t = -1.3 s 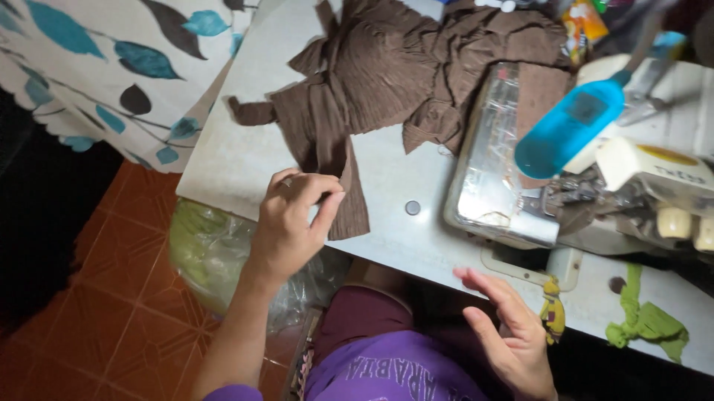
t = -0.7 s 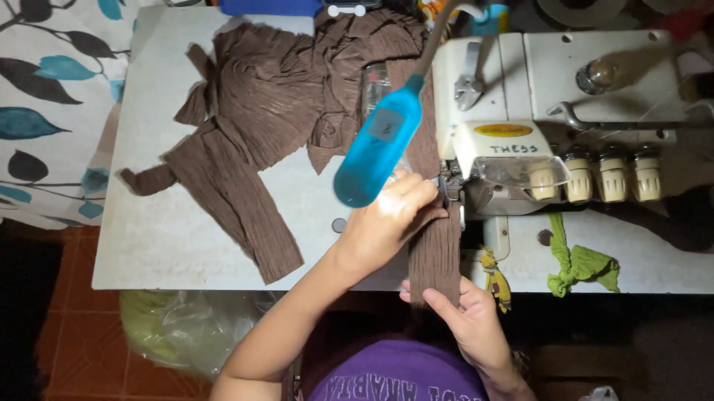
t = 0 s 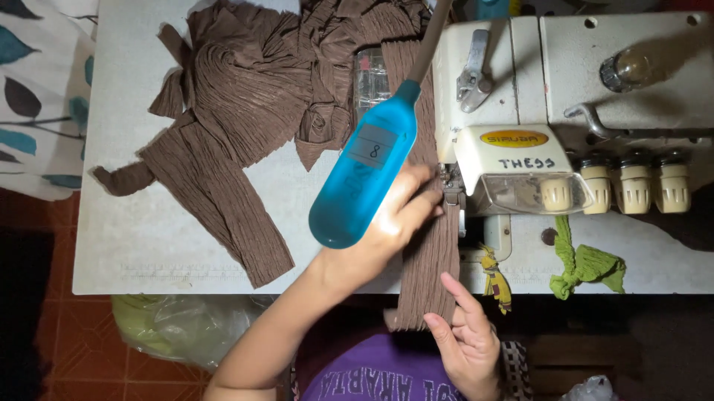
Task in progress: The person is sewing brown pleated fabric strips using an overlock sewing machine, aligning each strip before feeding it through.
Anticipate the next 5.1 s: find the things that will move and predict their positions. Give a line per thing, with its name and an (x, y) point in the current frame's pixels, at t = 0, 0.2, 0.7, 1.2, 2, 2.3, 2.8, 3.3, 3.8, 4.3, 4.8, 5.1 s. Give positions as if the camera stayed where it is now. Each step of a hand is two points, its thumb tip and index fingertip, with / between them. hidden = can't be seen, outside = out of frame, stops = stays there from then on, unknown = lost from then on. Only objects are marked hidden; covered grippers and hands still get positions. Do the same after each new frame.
brown pleated fabric strip: (430, 258) (428, 257) (421, 212) (387, 123) (369, 123) stops
brown pleated fabric strip: (240, 212) (240, 212) (240, 212) (240, 212) (226, 211) (224, 208) (223, 204) (226, 210) (225, 214) (308, 240) (443, 254) (450, 249)
left hand: (438, 206)/(435, 187) (441, 242)/(435, 191) (437, 166)/(420, 106) (407, 74)/(392, 37) (270, 287)/(247, 268) (255, 280)/(259, 275) (273, 271)/(259, 274) (265, 269)/(253, 274) (242, 258)/(238, 266) (365, 366)/(345, 375) (441, 294)/(436, 240) (445, 276)/(446, 222)
right hand: (429, 319)/(451, 276) (427, 315)/(440, 276) (432, 275)/(443, 241) (435, 241)/(437, 206) (410, 314)/(399, 293) (388, 329)/(375, 308) (384, 341)/(370, 320) (361, 320)/(345, 310) (302, 271)/(285, 261) (283, 194)/(269, 179) (426, 288)/(422, 257) (430, 290)/(428, 267)

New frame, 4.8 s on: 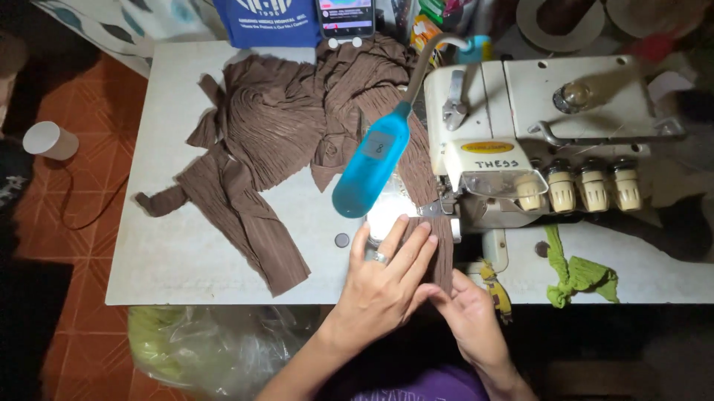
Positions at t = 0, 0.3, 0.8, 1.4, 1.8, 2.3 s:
brown pleated fabric strip: (441, 256) (446, 251) (431, 243) (426, 216) (427, 190) (413, 122)
left hand: (438, 286)/(433, 239) (442, 269)/(441, 224) (436, 249)/(429, 191) (420, 164)/(416, 114) (412, 112)/(397, 73) outside
right hand: (427, 290)/(424, 264) (432, 293)/(429, 272) (431, 306)/(451, 264) (433, 277)/(444, 244) (435, 253)/(437, 222) (426, 260)/(434, 214)

